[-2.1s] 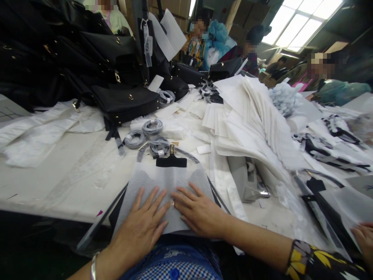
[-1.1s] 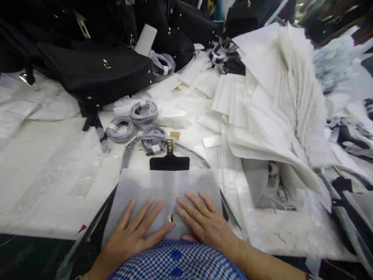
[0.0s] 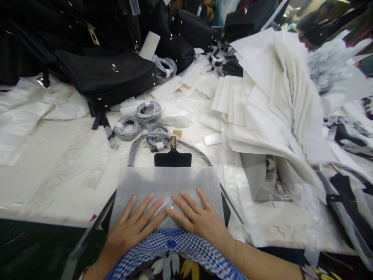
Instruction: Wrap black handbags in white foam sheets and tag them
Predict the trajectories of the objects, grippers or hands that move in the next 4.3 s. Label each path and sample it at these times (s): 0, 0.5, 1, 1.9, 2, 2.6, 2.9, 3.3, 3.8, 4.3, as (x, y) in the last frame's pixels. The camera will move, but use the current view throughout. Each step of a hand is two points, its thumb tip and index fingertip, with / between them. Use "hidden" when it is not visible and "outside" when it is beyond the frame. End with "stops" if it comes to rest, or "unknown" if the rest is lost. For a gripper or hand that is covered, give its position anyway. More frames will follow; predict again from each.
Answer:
black handbag: (170, 201) (170, 202) (172, 198) (172, 189) (171, 190) (171, 197) (171, 203) (169, 205) (167, 205) (167, 216)
thin white foam sheet: (169, 198) (168, 200) (170, 196) (172, 193) (172, 192) (175, 210) (174, 214) (173, 211) (172, 210) (162, 220)
left hand: (158, 231)/(167, 213) (159, 228)/(167, 212) (137, 218)/(153, 203) (162, 181)/(161, 172) (163, 183)/(164, 174) (169, 229)/(178, 198) (171, 228)/(180, 200) (171, 238)/(180, 202) (170, 238)/(176, 200) (171, 241)/(166, 210)
right hand: (179, 223)/(167, 210) (179, 222)/(172, 204) (189, 214)/(181, 193) (186, 178)/(178, 166) (187, 177)/(176, 166) (185, 179)/(179, 170) (180, 201)/(175, 181) (180, 192)/(176, 175) (174, 173)/(170, 168) (176, 222)/(168, 216)

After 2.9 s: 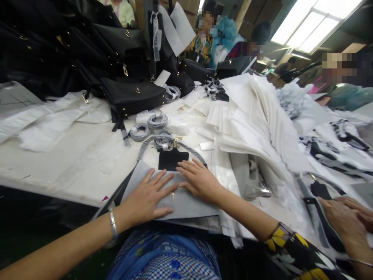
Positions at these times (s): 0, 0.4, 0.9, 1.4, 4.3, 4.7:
black handbag: (172, 187) (170, 188) (168, 187) (168, 195) hidden (168, 189)
thin white foam sheet: (174, 196) (173, 194) (172, 193) (164, 199) hidden (157, 195)
left hand: (171, 209)/(179, 185) (170, 217)/(179, 187) (169, 217)/(176, 185) (170, 218)/(168, 190) unknown
right hand: (179, 185)/(176, 170) (179, 177)/(177, 165) (176, 161)/(173, 157) (176, 200)/(169, 195) unknown

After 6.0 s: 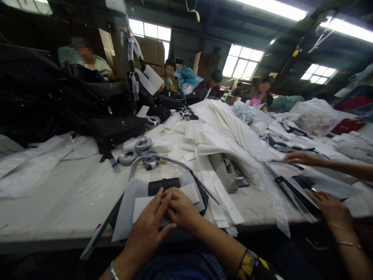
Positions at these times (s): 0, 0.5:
right hand: (165, 208)/(158, 205) (196, 219)/(198, 226)

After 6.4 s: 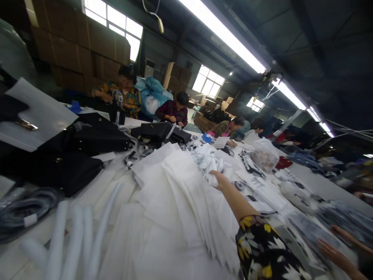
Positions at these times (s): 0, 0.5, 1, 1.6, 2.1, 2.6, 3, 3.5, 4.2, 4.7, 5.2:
white foam tube: (211, 175) (98, 236) outside hidden hidden hidden hidden hidden hidden hidden hidden
right hand: (208, 169)/(206, 172) outside/(98, 256) unknown

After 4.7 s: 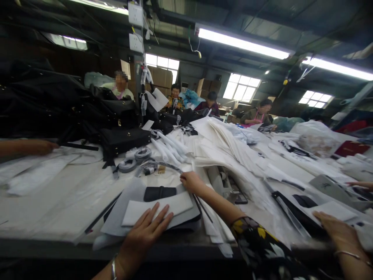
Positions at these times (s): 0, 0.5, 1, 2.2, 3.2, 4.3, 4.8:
thin white foam sheet: (128, 198) (128, 197) (131, 197) (133, 196) (136, 196) (131, 199) (133, 199)
translucent plastic strip: hidden hidden (183, 173) (185, 191) (187, 215) (185, 223) (189, 223)
left hand: (155, 223)/(173, 214) (156, 225)/(172, 215) (154, 225)/(173, 214) (158, 224)/(174, 213) (162, 230)/(184, 221) stops

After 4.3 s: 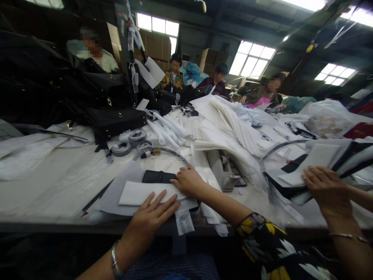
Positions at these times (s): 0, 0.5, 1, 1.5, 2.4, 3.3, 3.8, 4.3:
thin white foam sheet: (121, 185) (124, 186) (123, 187) (122, 187) (122, 185) (125, 182) stops
translucent plastic strip: (182, 206) (184, 209) (181, 199) (182, 196) (181, 200) (182, 189) (181, 191) (181, 192)
left hand: (159, 212)/(180, 204) (159, 212)/(180, 204) (169, 219)/(180, 201) (172, 211)/(180, 204) (172, 211)/(178, 206) (169, 214)/(180, 200) stops
right hand: (171, 180)/(177, 180) (201, 232)/(196, 224) (184, 210)/(179, 205) (192, 246)/(179, 241) (186, 198)/(176, 195) (192, 174)/(191, 166) unknown

